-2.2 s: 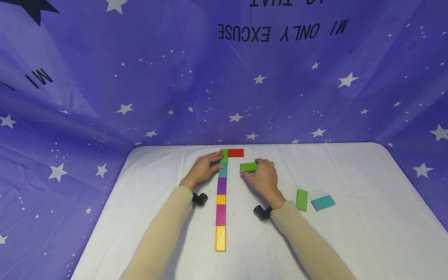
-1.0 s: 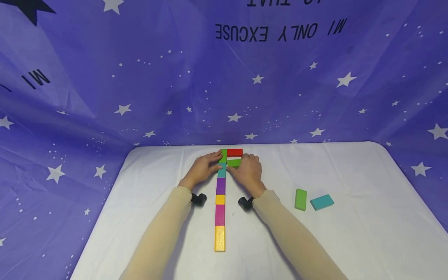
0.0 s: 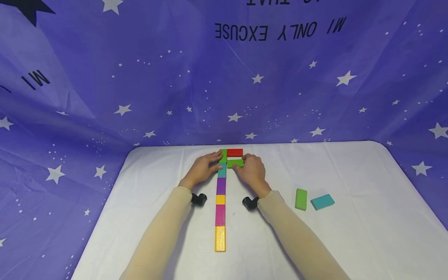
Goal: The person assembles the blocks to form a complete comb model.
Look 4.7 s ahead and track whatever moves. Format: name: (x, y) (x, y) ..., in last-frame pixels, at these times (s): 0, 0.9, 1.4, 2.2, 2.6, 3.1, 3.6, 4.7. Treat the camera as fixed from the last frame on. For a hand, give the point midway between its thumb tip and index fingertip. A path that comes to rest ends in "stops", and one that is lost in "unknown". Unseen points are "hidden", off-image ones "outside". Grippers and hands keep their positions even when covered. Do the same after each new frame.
right hand: (237, 163) (240, 161) (259, 159) (291, 177) (301, 187) (300, 198) stops

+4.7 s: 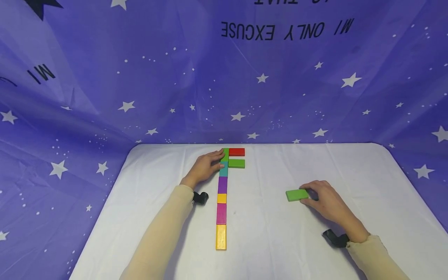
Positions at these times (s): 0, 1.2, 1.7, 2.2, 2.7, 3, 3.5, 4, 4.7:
green rectangular block: (297, 194) (265, 182) (252, 179) (244, 177) (239, 176) stops
right hand: (301, 195) (268, 185) (255, 181) (247, 178) (242, 177) (240, 176) (240, 176) (239, 177) (251, 172)

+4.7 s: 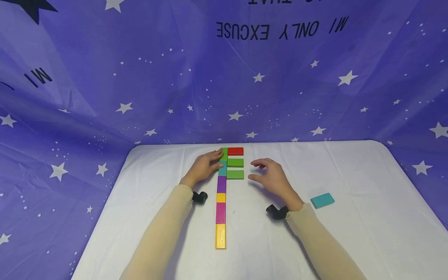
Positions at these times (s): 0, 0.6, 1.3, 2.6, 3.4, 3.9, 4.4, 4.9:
teal rectangular block: (322, 201) (322, 201) (322, 201) (322, 200) (321, 201) (314, 198) (300, 193) (283, 187)
right hand: (249, 171) (274, 174) (307, 184) (322, 201) (328, 201) (321, 199) (307, 195) (291, 191)

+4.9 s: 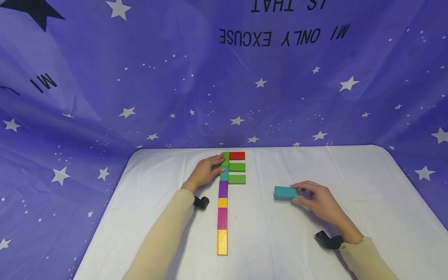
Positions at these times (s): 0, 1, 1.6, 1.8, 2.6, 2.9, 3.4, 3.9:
teal rectangular block: (286, 192) (258, 190) (246, 192) (244, 192) (239, 193) stops
right hand: (293, 195) (264, 193) (252, 193) (249, 194) (244, 194) stops

